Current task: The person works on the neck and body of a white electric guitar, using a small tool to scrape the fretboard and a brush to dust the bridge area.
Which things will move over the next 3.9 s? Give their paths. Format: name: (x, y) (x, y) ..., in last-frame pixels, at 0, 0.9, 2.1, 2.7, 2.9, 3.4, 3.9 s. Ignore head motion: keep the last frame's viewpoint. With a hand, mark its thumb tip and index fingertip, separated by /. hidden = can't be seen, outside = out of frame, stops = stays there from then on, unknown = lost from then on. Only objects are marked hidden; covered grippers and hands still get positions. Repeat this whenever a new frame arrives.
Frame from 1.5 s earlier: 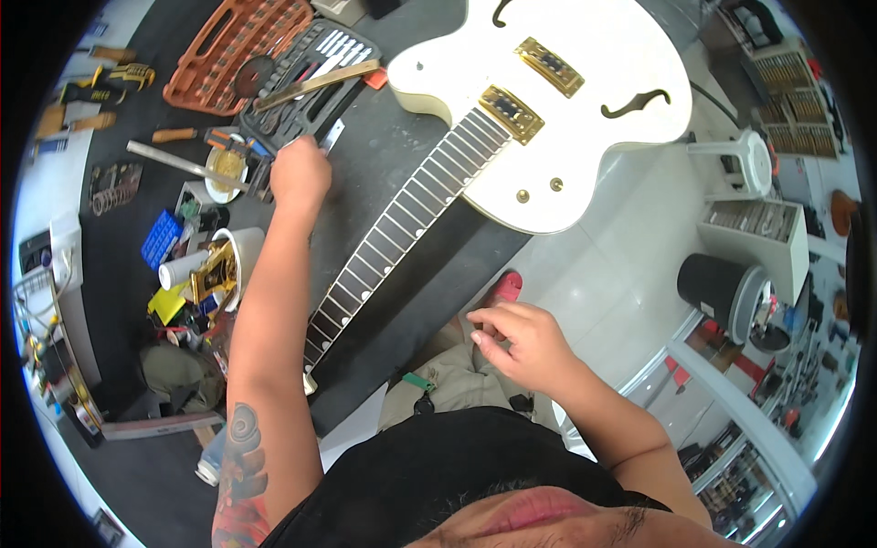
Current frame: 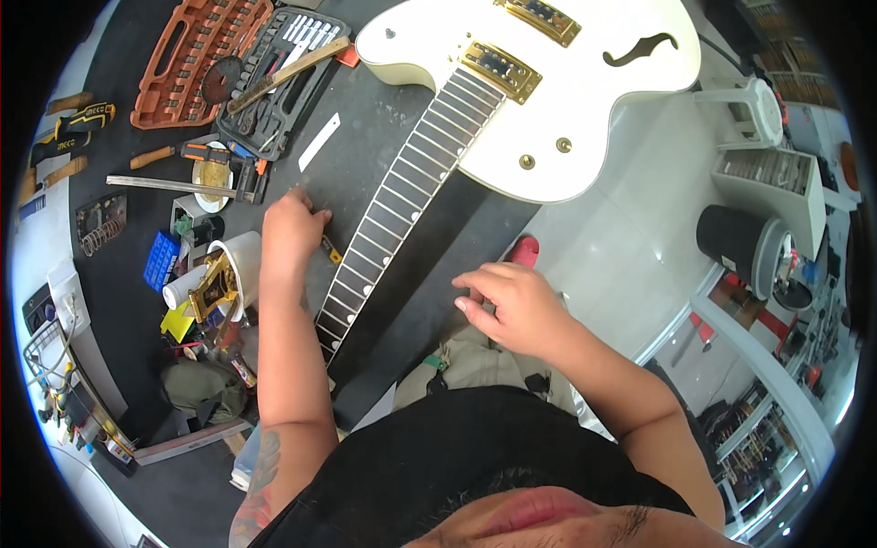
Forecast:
small yellow and black screwdriver: (325, 244) (538, 247) hidden (300, 236) stops
left hand: (327, 215)/(307, 213) (522, 242)/(490, 211) (299, 168)/(299, 162) (291, 156)/(285, 153) (246, 162)/(241, 159) (357, 195)/(358, 173) (310, 205)/(301, 184)
right hand: (464, 303)/(460, 286) (560, 276)/(569, 229) (529, 300)/(524, 275) (535, 288)/(530, 265) (540, 288)/(533, 267) (532, 288)/(524, 266) (391, 250)/(354, 219)

